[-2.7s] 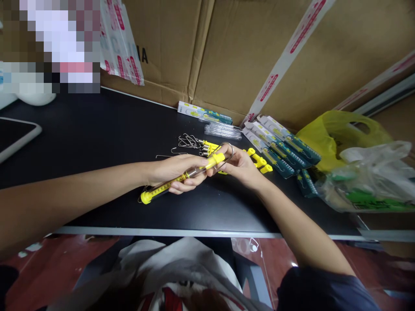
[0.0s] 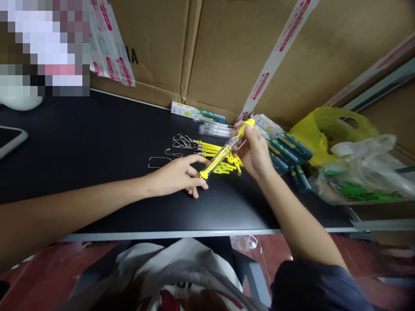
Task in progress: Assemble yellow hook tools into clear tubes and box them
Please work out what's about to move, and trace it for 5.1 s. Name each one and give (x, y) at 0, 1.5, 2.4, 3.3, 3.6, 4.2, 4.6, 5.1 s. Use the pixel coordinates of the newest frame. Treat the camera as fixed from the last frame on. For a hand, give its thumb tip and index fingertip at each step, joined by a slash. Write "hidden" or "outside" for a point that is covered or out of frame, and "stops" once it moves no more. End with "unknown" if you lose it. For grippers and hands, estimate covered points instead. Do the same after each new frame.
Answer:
clear tube spring scale with yellow ends: (226, 150) (202, 158) (194, 160) (179, 128) (182, 133) (193, 154) (191, 153) (185, 163)
long white and teal box: (283, 136) (283, 136) (289, 132) (239, 136) (239, 138) (228, 163) (242, 159) (256, 164)
left hand: (208, 183)/(210, 168) (208, 167)/(204, 157) (200, 165)/(207, 154) (198, 139)/(193, 122) (201, 147)/(196, 127) (208, 168)/(203, 155) (202, 162)/(202, 150) (186, 165)/(198, 141)
right hand: (248, 122)/(237, 125) (219, 146)/(216, 148) (276, 128)/(281, 126) (238, 146)/(234, 128) (236, 149)/(232, 132) (207, 172)/(207, 150) (217, 163)/(217, 148) (211, 167)/(210, 154)

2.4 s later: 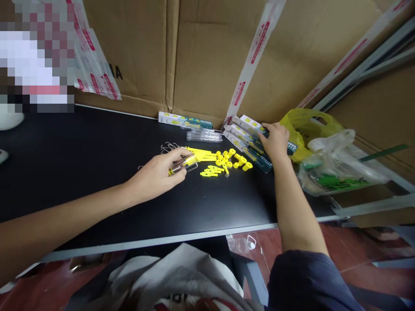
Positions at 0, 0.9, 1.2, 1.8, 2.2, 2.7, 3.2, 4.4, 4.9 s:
clear tube spring scale with yellow ends: (180, 165) (163, 136) (166, 140) (179, 159) (178, 159) (174, 168) (124, 185) (200, 146) (191, 163)
long white and teal box: (267, 132) (218, 140) (217, 141) (210, 165) (222, 160) (234, 163) (225, 170) (242, 160) (224, 169)
left hand: (186, 170)/(193, 158) (182, 145)/(177, 129) (186, 152)/(180, 134) (194, 171)/(189, 159) (189, 166)/(188, 155) (174, 170)/(185, 147) (176, 182)/(190, 147) (174, 138)/(169, 140) (189, 163)/(184, 164)
right hand: (256, 130)/(261, 127) (220, 148)/(215, 133) (219, 151)/(214, 136) (193, 175)/(192, 155) (203, 165)/(201, 152) (197, 170)/(196, 158) (188, 177)/(180, 172) (215, 157)/(211, 137) (201, 169)/(202, 163)

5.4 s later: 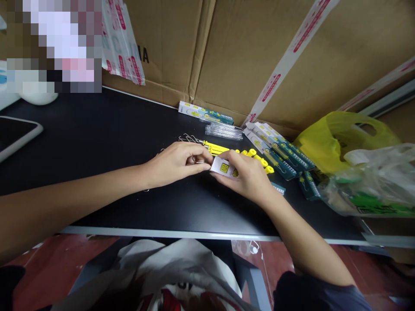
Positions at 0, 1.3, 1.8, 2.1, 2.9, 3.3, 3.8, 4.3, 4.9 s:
long white and teal box: (244, 175) (237, 176) (232, 165) (235, 165) (234, 167) (234, 167) (233, 168) stops
left hand: (208, 166)/(210, 167) (205, 167)/(212, 170) (205, 152)/(206, 151) (201, 156)/(205, 148) (201, 157)/(201, 149) (200, 157)/(203, 158) (205, 150)/(201, 151) (204, 151)/(199, 149) (204, 151)/(198, 157)
right hand: (214, 173)/(218, 164) (208, 178)/(212, 163) (214, 170)/(217, 155) (216, 168)/(219, 153) (216, 171)/(217, 156) (216, 171)/(217, 157) (215, 172)/(216, 157) stops

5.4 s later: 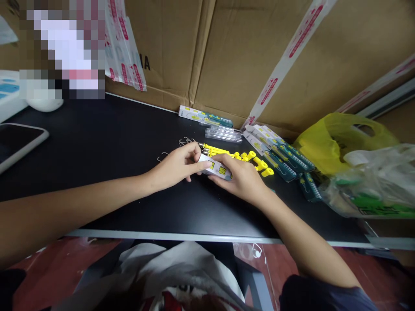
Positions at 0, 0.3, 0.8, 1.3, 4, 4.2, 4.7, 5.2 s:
long white and teal box: (228, 173) (230, 171) (193, 110) (196, 105) (213, 114) stops
left hand: (210, 164)/(196, 161) (205, 154)/(192, 154) (168, 97)/(152, 98) (173, 95)/(161, 94) unknown
right hand: (211, 176)/(211, 161) (214, 177)/(214, 156) (234, 123)/(230, 119) (218, 133)/(216, 130) unknown

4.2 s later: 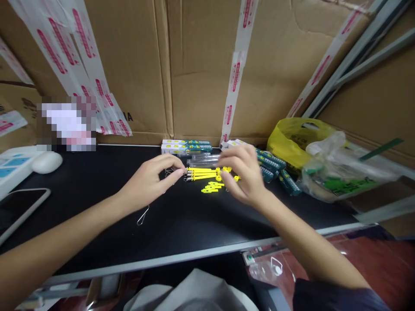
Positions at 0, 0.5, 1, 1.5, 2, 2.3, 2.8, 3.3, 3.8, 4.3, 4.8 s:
yellow plastic rod: hidden hidden (194, 178) (192, 181) (191, 182) (191, 183) (197, 186) (195, 191) (194, 183) (189, 190) (174, 171)
small yellow ring cap: hidden hidden hidden (212, 174) (206, 179) (202, 182) (193, 187) (183, 191) (178, 184) hidden hidden
left hand: (180, 171)/(182, 174) (199, 183)/(198, 180) (189, 179)/(191, 180) (186, 185)/(189, 184) (186, 185)/(188, 184) (188, 184)/(190, 184) (190, 183)/(187, 183) (194, 188)/(185, 196) (189, 182)/(185, 191) (190, 193)/(190, 192) (181, 172)/(185, 168)
right hand: (212, 165)/(211, 164) (219, 164)/(218, 166) (220, 179)/(218, 177) (215, 179)/(214, 175) (208, 184)/(207, 178) (203, 186)/(202, 180) (192, 193)/(192, 187) (188, 198)/(185, 190) (196, 184)/(196, 183) (190, 191)/(194, 192) (200, 176)/(199, 170)

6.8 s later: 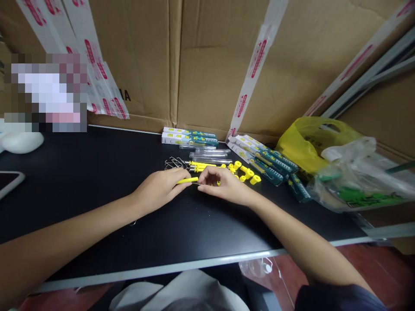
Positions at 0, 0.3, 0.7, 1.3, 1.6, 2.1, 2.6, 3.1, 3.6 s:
yellow plastic rod: (184, 181) (184, 185) (189, 183) (189, 188) stops
left hand: (190, 183)/(187, 185) (193, 186)/(187, 191) (192, 183)/(192, 192) (190, 187)/(189, 198) (191, 188)/(188, 200) (189, 190)/(187, 202) (188, 190)/(187, 202) (187, 191)/(187, 203) (188, 186)/(187, 200)
right hand: (198, 188)/(201, 185) (198, 184)/(200, 186) (200, 183)/(203, 185) (197, 188)/(204, 189) (196, 190)/(203, 190) (194, 195)/(205, 191) (196, 192)/(206, 191) stops

